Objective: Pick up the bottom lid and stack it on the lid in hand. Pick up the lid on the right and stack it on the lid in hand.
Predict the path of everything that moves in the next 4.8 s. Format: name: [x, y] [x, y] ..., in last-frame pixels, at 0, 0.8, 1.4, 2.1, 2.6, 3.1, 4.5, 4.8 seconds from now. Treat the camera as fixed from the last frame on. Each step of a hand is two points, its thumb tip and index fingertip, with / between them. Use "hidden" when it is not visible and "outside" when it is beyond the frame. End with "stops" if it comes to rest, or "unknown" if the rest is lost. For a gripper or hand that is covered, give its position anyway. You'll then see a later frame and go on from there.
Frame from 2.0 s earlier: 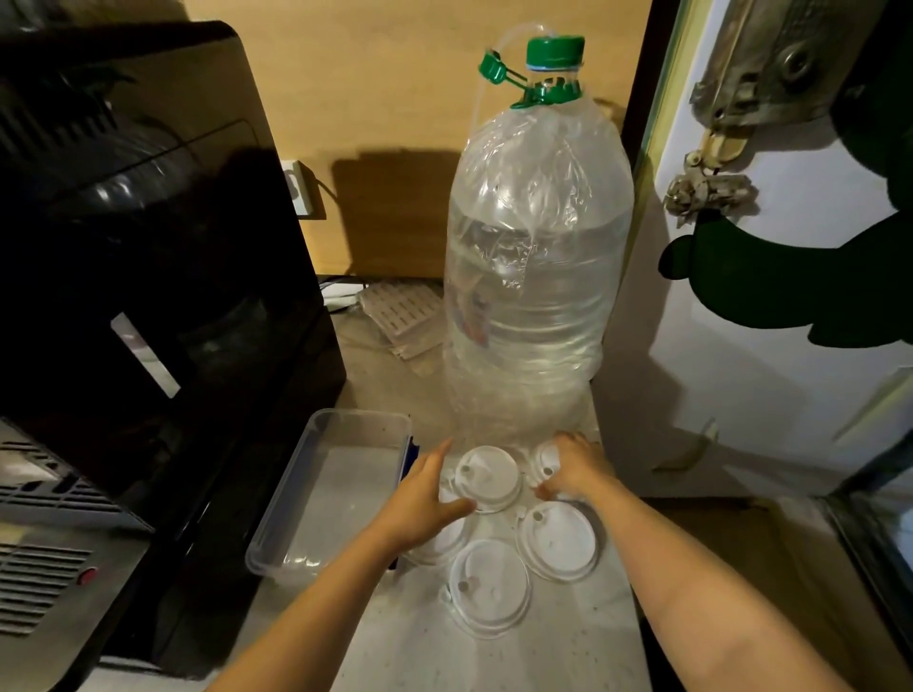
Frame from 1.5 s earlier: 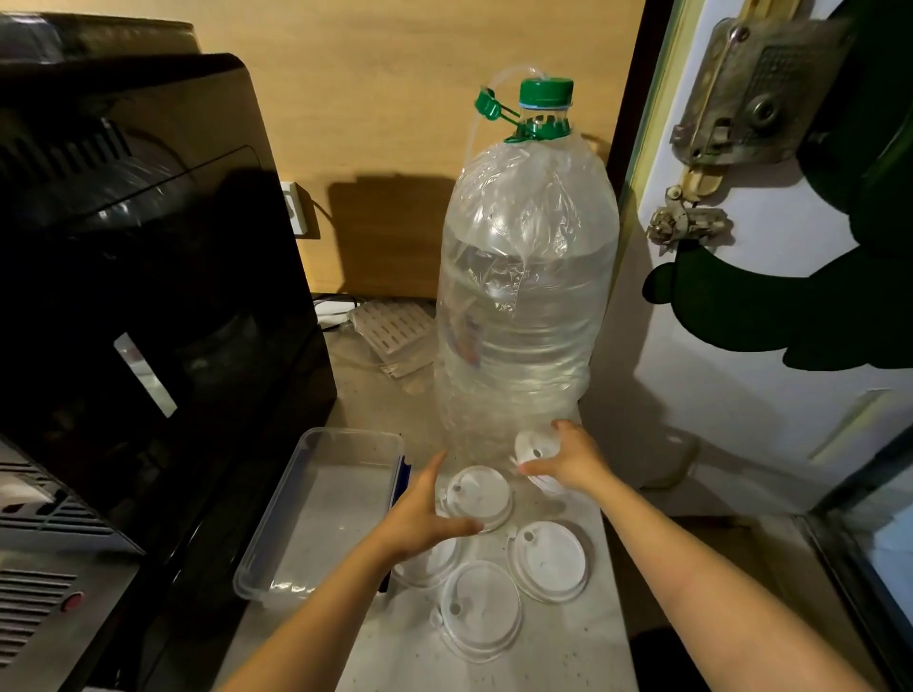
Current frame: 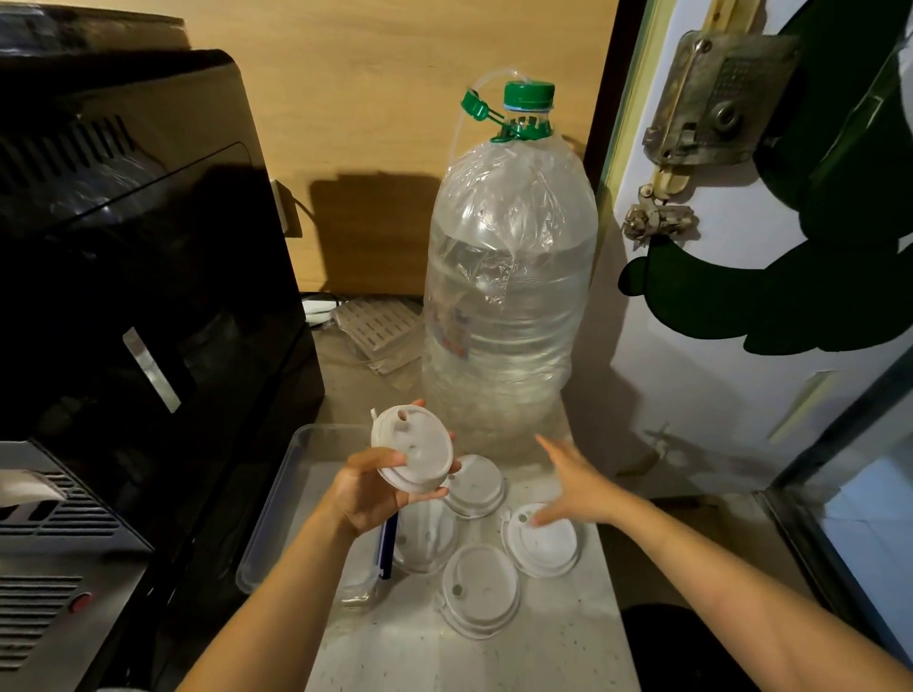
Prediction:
white plastic cup lid: [411, 447] [410, 475] [420, 460] hidden hidden hidden hidden hidden
white plastic cup lid: [542, 538] [535, 519] [447, 451] [437, 458] [433, 456] [432, 462] [415, 505] [416, 500]
white plastic cup lid: [479, 588] [479, 588] [479, 588] [479, 588] [479, 588] [479, 588] [479, 582] [495, 486]
left hand: [415, 469]/[437, 405] [410, 481]/[436, 439] [417, 460]/[464, 445] [444, 463]/[478, 446] [453, 479]/[481, 464] [453, 489]/[478, 462] [430, 524]/[446, 484] [433, 521]/[447, 481]
right hand: [522, 522]/[536, 430] [528, 553]/[526, 475] [420, 477]/[443, 404] [403, 490]/[439, 403] [406, 500]/[432, 403] [410, 511]/[425, 401] [474, 623]/[468, 531] [476, 526]/[494, 441]

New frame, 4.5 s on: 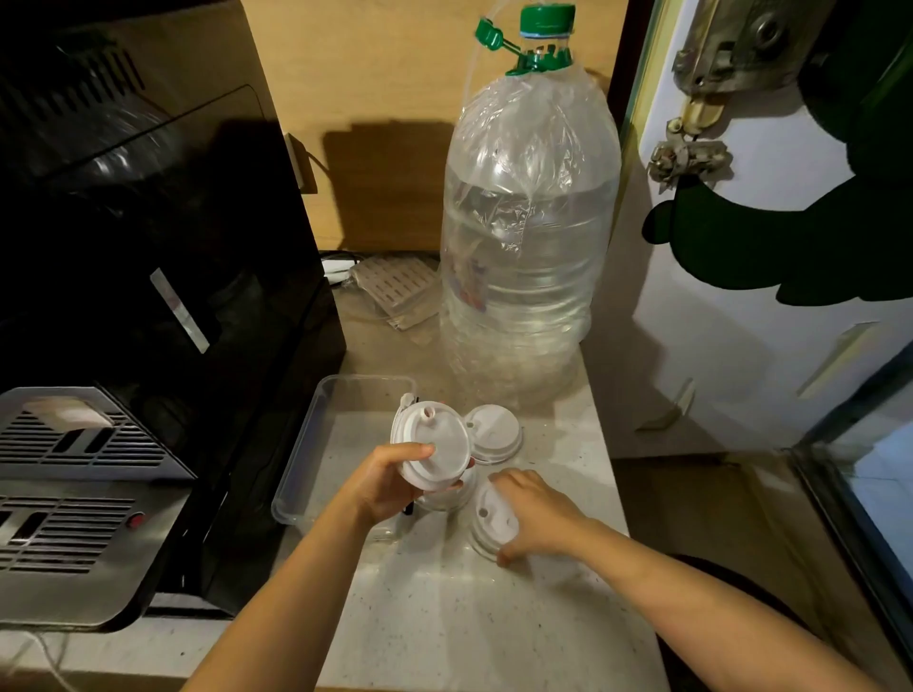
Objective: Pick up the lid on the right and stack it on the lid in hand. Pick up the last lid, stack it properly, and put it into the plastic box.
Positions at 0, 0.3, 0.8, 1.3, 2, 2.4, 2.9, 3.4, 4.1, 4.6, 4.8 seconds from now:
white plastic cup lid: [434, 444] [435, 440] [437, 418] hidden hidden hidden hidden hidden hidden hidden hidden
white plastic cup lid: [496, 519] [512, 430] [463, 412] [447, 410] [441, 406] [435, 404] [418, 387] [412, 385] [433, 373] hidden hidden
white plastic cup lid: [491, 432] [491, 432] [491, 432] [491, 432] [491, 432] [491, 432] [491, 432] [481, 423] [491, 344] [455, 343] [449, 343]
left hand: [448, 459]/[464, 426] [451, 455]/[465, 424] [447, 420]/[480, 402] [453, 423]/[479, 406] [450, 421]/[479, 414] [450, 419]/[471, 403] [427, 403]/[439, 383] [419, 396]/[431, 382] [440, 385]/[453, 374] [437, 358]/[470, 352] [444, 369]/[470, 359]
right hand: [492, 555]/[486, 474] [493, 465]/[511, 387] [429, 436]/[469, 358] [415, 437]/[458, 369] [405, 428]/[460, 385] [410, 440]/[449, 385] [493, 436]/[488, 369] [487, 466]/[483, 401] [476, 395]/[494, 340] [437, 394]/[467, 337] [433, 394]/[466, 336]

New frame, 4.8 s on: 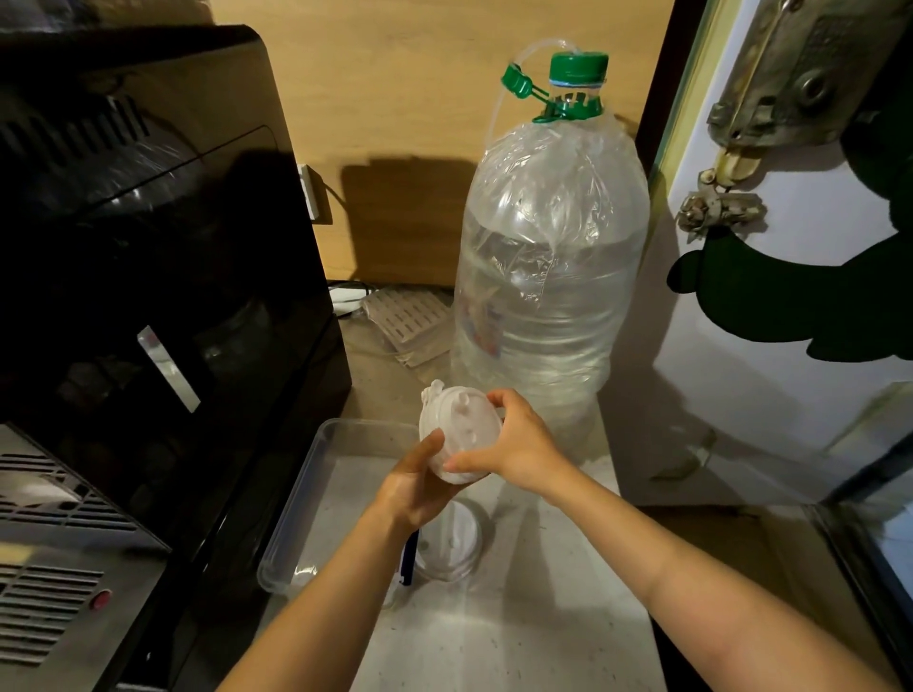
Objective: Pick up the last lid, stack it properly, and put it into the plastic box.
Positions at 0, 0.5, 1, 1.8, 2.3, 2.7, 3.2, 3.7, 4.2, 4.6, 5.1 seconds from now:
white plastic cup lid: [464, 431] [446, 437] [414, 458] [378, 480] [417, 471] [447, 447] hidden hidden hidden hidden hidden
white plastic cup lid: [447, 539] [447, 539] [447, 539] [441, 542] [502, 484] [513, 417] [462, 424] [449, 437] [410, 438] [364, 445] [355, 479]
left hand: [454, 441]/[483, 419] [461, 470]/[480, 439] [423, 483]/[442, 445] [388, 504]/[406, 456] [427, 494]/[441, 448] [461, 472]/[476, 430] [441, 446]/[477, 412] [465, 476]/[478, 433] [425, 483]/[439, 429] [367, 467]/[380, 435] [349, 496]/[341, 482]
right hand: [440, 458]/[479, 392] [425, 477]/[462, 409] [432, 518]/[456, 407] [435, 586]/[439, 492] [491, 520]/[510, 437] [483, 440]/[528, 376] [424, 433]/[471, 372] [419, 449]/[463, 391] [388, 448]/[422, 395] [351, 461]/[363, 424] [357, 474]/[362, 460]

